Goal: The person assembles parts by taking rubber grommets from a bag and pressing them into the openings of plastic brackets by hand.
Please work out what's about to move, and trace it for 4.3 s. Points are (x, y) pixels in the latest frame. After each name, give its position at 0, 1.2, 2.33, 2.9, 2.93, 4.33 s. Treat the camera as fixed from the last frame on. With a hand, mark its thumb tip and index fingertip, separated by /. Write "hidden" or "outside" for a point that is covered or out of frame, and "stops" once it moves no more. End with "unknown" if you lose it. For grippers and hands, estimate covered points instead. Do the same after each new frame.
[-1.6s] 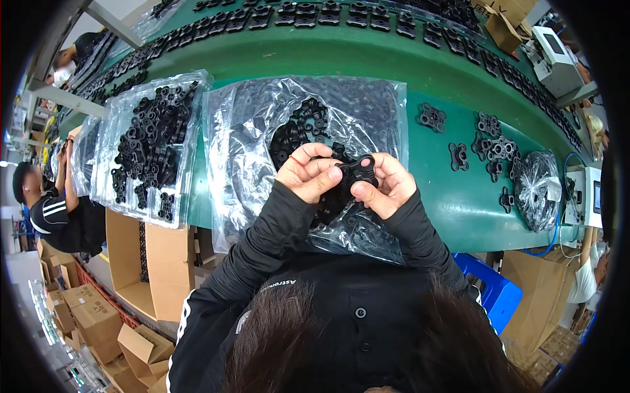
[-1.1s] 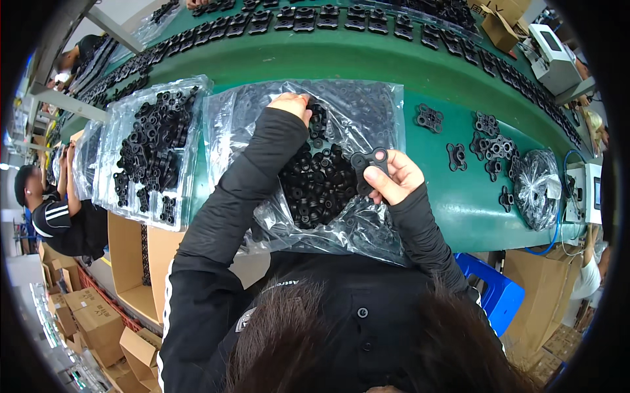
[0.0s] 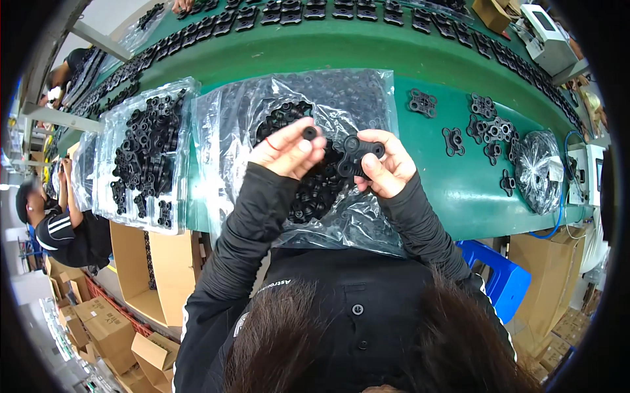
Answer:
black plastic cross bracket: (358, 157) (342, 160) hidden hidden hidden hidden
black plastic cross bracket: (422, 103) (422, 103) (417, 130) (403, 149) (403, 152) (352, 178)
black rubber grommet: (309, 133) (327, 151) hidden hidden hidden hidden
black rubber grommet: hidden hidden hidden (304, 142) (304, 142) (338, 175)
left hand: (307, 145)/(307, 122) (324, 160)/(321, 140) (296, 152)/(299, 129) (293, 150)/(294, 141) (294, 148)/(295, 140) (330, 183)/(332, 174)
right hand: (363, 163)/(362, 137) (357, 159)/(357, 127) (432, 117)/(418, 108) (414, 138)/(403, 123) (413, 141)/(402, 126) (351, 191)/(357, 163)

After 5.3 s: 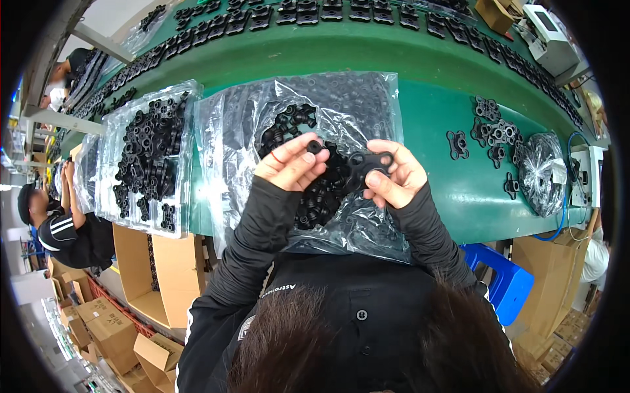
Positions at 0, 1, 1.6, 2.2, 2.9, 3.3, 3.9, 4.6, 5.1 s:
black plastic cross bracket: (367, 167) (352, 181) (360, 185) (365, 181) (357, 178) (351, 176) (367, 174) (353, 167) (353, 170)
black rubber grommet: (314, 147) (333, 177) (344, 190) hidden hidden hidden hidden hidden hidden
black rubber grommet: hidden hidden hidden (315, 132) (347, 168) (337, 171) hidden hidden hidden
black rubber grommet: hidden hidden hidden hidden hidden hidden (309, 127) (337, 152) (342, 163)
left hand: (312, 156)/(312, 140) (331, 184)/(326, 168) (304, 128)/(308, 116) (310, 141)/(314, 125) (339, 179)/(339, 164) (332, 176)/(332, 165) (302, 128)/(302, 119) (330, 163)/(332, 146) (334, 172)/(337, 159)
right hand: (368, 177)/(372, 151) (351, 195)/(359, 165) (359, 199)/(363, 177) (359, 196)/(361, 165) (365, 186)/(359, 166) (351, 191)/(358, 169) (360, 185)/(367, 167) (362, 171)/(360, 146) (358, 183)/(357, 151)

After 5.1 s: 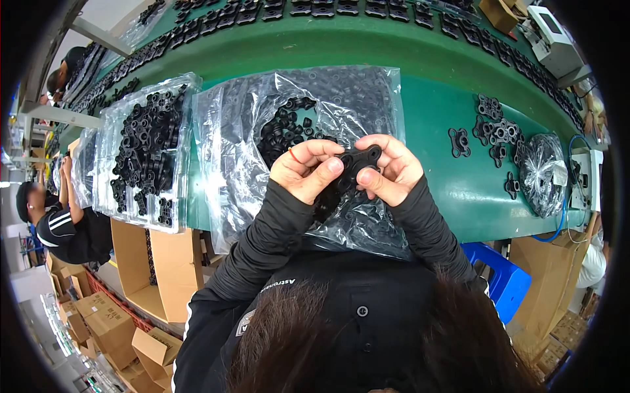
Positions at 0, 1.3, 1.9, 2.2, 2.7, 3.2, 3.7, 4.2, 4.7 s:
black plastic cross bracket: (460, 141) (449, 144) (450, 141) (359, 154) (347, 166) (349, 172) (365, 180) (374, 170) (372, 161)
black rubber grommet: hidden hidden (326, 127) (322, 141) (339, 164) (337, 174) hidden hidden hidden
left hand: (336, 166)/(340, 152) (310, 123)/(313, 113) (326, 140)/(325, 121) (318, 149)/(320, 133) (328, 169)/(329, 157) (333, 180)/(329, 164) (305, 121)/(308, 116) (304, 127)/(307, 119) (316, 136)/(316, 122)
right hand: (360, 178)/(360, 145) (450, 152)/(461, 138) (458, 140)/(457, 119) (378, 154)/(375, 118) (362, 165)/(361, 148) (356, 185)/(365, 154) (371, 185)/(375, 164) (373, 178)/(380, 160) (378, 166)/(382, 136)

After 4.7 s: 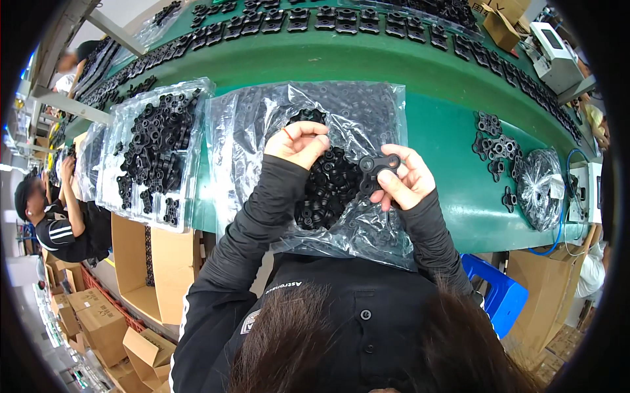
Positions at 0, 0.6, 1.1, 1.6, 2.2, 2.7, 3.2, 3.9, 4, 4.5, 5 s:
black plastic cross bracket: (377, 171) (364, 176) (363, 177) (381, 178) (382, 167) (359, 175) (357, 177) (362, 180) (365, 180) (378, 176) (358, 175)
black rubber grommet: (328, 135) (351, 170) (347, 174) hidden hidden hidden hidden hidden hidden hidden hidden
black rubber grommet: hidden hidden hidden hidden (319, 128) (348, 166) (347, 173) hidden hidden hidden hidden
left hand: (325, 146)/(325, 133) (341, 172)/(346, 158) (344, 178)/(348, 171) (303, 125)/(301, 119) (315, 135)/(317, 122) (337, 170)/(342, 158) (342, 183)/(344, 170) (318, 140)/(313, 138) (304, 127)/(298, 123) (317, 142)/(319, 129) (336, 170)/(340, 159)
right hand: (382, 177)/(386, 149) (370, 182)/(371, 154) (365, 188)/(374, 162) (378, 192)/(388, 170) (378, 179)/(387, 159) (365, 179)/(363, 162) (365, 186)/(365, 165) (355, 192)/(364, 173) (358, 191)/(367, 173) (368, 188)/(376, 169) (359, 188)/(363, 157)

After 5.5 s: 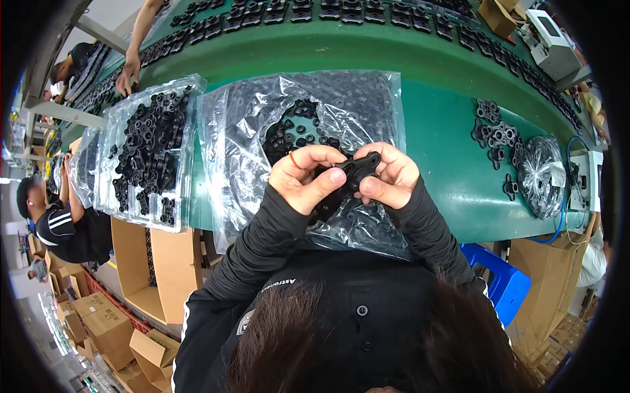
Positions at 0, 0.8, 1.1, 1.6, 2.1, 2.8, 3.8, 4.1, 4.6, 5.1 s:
black plastic cross bracket: (356, 172) (318, 162) (230, 149) hidden hidden hidden hidden hidden hidden hidden
black plastic cross bracket: hidden hidden (455, 141) (440, 134) (438, 131) (413, 159) (352, 171) (358, 174) (354, 177) (369, 169)
cluster of black plastic brackets: (495, 135) (487, 133) (485, 133) (476, 140) (465, 153) stops
black rubber grommet: hidden hidden hidden hidden hidden (294, 145) (337, 165) (340, 170) hidden hidden
left hand: (340, 178)/(340, 161) (293, 161)/(303, 144) (208, 150)/(216, 134) (130, 144)/(120, 137) (275, 173)/(293, 138) (291, 156)/(299, 140) (331, 169)/(334, 151) (335, 180)/(339, 165) (335, 168)/(332, 147) (305, 164)/(312, 150)
right hand: (362, 190)/(360, 156) (479, 101)/(501, 93) (452, 118)/(466, 106) (425, 154)/(436, 128) (432, 138)/(442, 125) (422, 163)/(417, 147) (365, 177)/(364, 156) (363, 186)/(364, 161) (356, 189)/(365, 168) (365, 172)/(366, 162)

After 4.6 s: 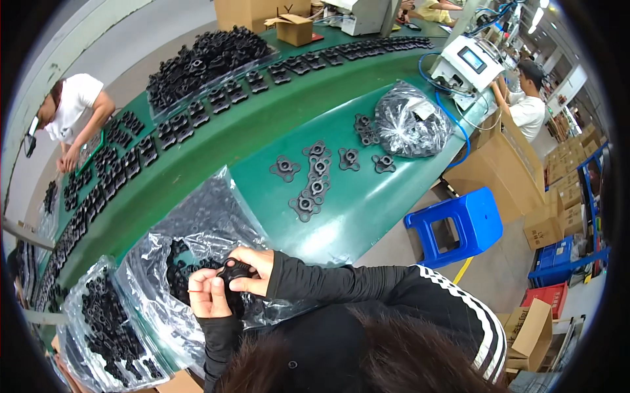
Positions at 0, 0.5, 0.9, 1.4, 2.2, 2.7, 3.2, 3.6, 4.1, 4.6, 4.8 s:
black plastic cross bracket: (234, 276) (240, 263) (237, 264) (226, 270) (234, 271) (234, 273) (237, 259) (248, 247) (255, 232) (233, 271) (231, 275)
black rubber grommet: hidden hidden (197, 268) (207, 271) (226, 276) (225, 280) hidden hidden hidden hidden hidden
black rubber grommet: hidden hidden hidden hidden hidden hidden hidden hidden (204, 273) (219, 270) (217, 270)
left hand: (217, 280)/(206, 266) (208, 284)/(205, 271) (197, 278)/(189, 263) (206, 282)/(202, 269) (222, 282)/(217, 272) (225, 286)/(216, 274) (217, 270)/(209, 253) (209, 279)/(203, 265) (207, 279)/(201, 266) (215, 282)/(210, 266) (216, 282)/(213, 269)
right hand: (242, 283)/(236, 264) (237, 268)/(236, 259) (238, 276)/(232, 258) (235, 282)/(224, 261) (243, 269)/(237, 254) (242, 280)/(237, 259) (245, 268)/(243, 247) (251, 247)/(253, 234) (257, 229)/(248, 227) (236, 275)/(227, 259) (241, 280)/(230, 263)

